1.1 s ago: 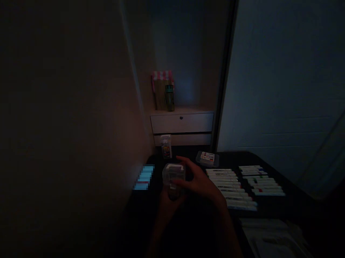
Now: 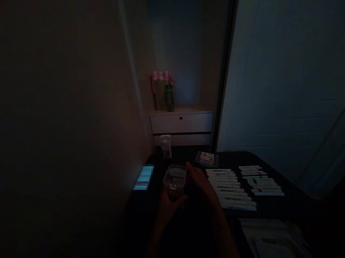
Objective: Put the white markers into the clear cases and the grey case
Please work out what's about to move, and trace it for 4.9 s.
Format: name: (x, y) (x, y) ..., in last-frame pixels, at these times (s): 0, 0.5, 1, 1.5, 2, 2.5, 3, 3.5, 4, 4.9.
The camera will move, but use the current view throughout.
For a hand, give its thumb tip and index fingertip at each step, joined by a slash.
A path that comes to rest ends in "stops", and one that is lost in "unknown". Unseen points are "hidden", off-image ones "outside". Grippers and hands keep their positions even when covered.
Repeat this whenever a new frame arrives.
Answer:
clear plastic marker case with hinged lid: (175, 183) (176, 184) (175, 184) (175, 184) (181, 186) (179, 185) (181, 184) (180, 184) (180, 184) (181, 187)
white marker with brown end: (239, 208) hidden hidden hidden (232, 204) (232, 206) (230, 211) (228, 192) (213, 140) (194, 165)
left hand: (185, 195)/(175, 182) (185, 195)/(175, 182) (185, 195)/(175, 183) (184, 195)/(174, 181) (187, 200)/(178, 186) (188, 197)/(179, 189) (189, 198)/(180, 189) (189, 198)/(180, 189) (188, 198)/(179, 186) (187, 201)/(178, 187)
right hand: (186, 162)/(184, 174) (199, 179)/(199, 178) (203, 187)/(204, 189) (217, 188)/(218, 192) (228, 211)/(223, 206) (235, 211)/(227, 205) (231, 212)/(222, 206) (224, 194)/(219, 188) (208, 145)/(208, 136) (196, 157)/(198, 144)

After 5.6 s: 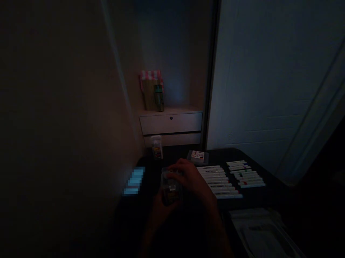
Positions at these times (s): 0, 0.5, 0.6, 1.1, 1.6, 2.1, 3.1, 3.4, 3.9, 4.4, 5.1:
white marker with blue end: (227, 196) (227, 196) (227, 196) (227, 196) hidden hidden (217, 196) (212, 197) (210, 198) (207, 198) (193, 190)
right hand: (168, 175)/(166, 170) (167, 176)/(165, 175) (167, 176)/(163, 175) (174, 167)/(168, 164) (199, 173)/(199, 174) (202, 177)/(204, 185) (198, 184)/(205, 195) (190, 186)/(196, 196) (199, 193)/(192, 189) (196, 191)/(188, 188) (189, 188)/(187, 185)

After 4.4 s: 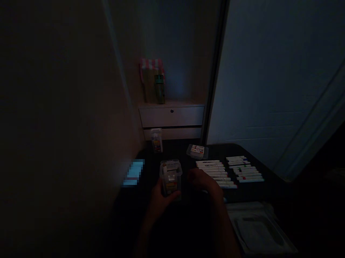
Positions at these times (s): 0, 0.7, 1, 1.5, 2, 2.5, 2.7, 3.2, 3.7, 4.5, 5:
white marker with blue end: (205, 191) (192, 182) (190, 172) (197, 143) (198, 150) (173, 158) (172, 160) (170, 165) (168, 172) hidden hidden
right hand: (194, 184)/(187, 181) (188, 181)/(186, 178) (187, 163)/(188, 163) (202, 149)/(204, 151) (191, 153)/(199, 140) (172, 159)/(171, 153) (172, 161)/(171, 154) (171, 163)/(168, 153) (170, 165)/(166, 159) (168, 168)/(165, 164) (169, 167)/(166, 160)

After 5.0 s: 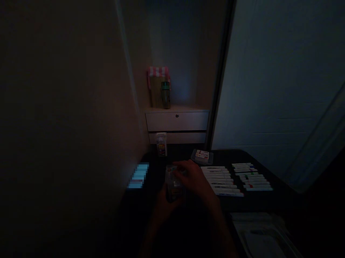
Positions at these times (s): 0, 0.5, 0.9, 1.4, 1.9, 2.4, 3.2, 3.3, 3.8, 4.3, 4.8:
white marker with pink end: (228, 194) (228, 194) hidden hidden hidden hidden (207, 192) (207, 191) (209, 191) (203, 192) (194, 182)
right hand: (175, 171)/(172, 164) (182, 162)/(178, 160) (198, 176)/(196, 179) (199, 180)/(201, 187) (202, 179)/(203, 184) (202, 179)/(204, 187) (193, 184)/(190, 186) (195, 189)/(191, 188) (194, 191)/(187, 190) (189, 178)/(184, 177) (190, 169)/(188, 167)

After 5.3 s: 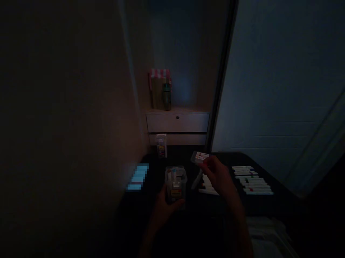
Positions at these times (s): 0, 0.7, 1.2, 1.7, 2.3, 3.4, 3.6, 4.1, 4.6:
white marker with pink end: (198, 177) (218, 143) (207, 150) (190, 158) (183, 162) (179, 177) stops
right hand: (201, 163)/(204, 165) (215, 155)/(216, 150) (195, 155)/(194, 154) (185, 159)/(184, 157) (183, 164)/(185, 148) (177, 172)/(178, 169) (178, 167)/(177, 168) (194, 171)/(192, 169) (203, 191)/(199, 187)

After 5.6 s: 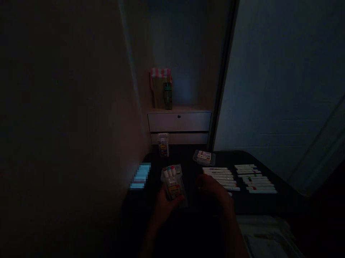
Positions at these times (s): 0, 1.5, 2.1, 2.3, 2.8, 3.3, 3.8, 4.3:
white marker with red end: (214, 189) (208, 144) (200, 152) (190, 154) (186, 158) (183, 159) (182, 161) (181, 168)
right hand: (202, 190)/(196, 185) (214, 157)/(214, 156) (194, 155)/(189, 155) (185, 160)/(182, 158) (184, 166)/(190, 145) (182, 164)/(181, 156) stops

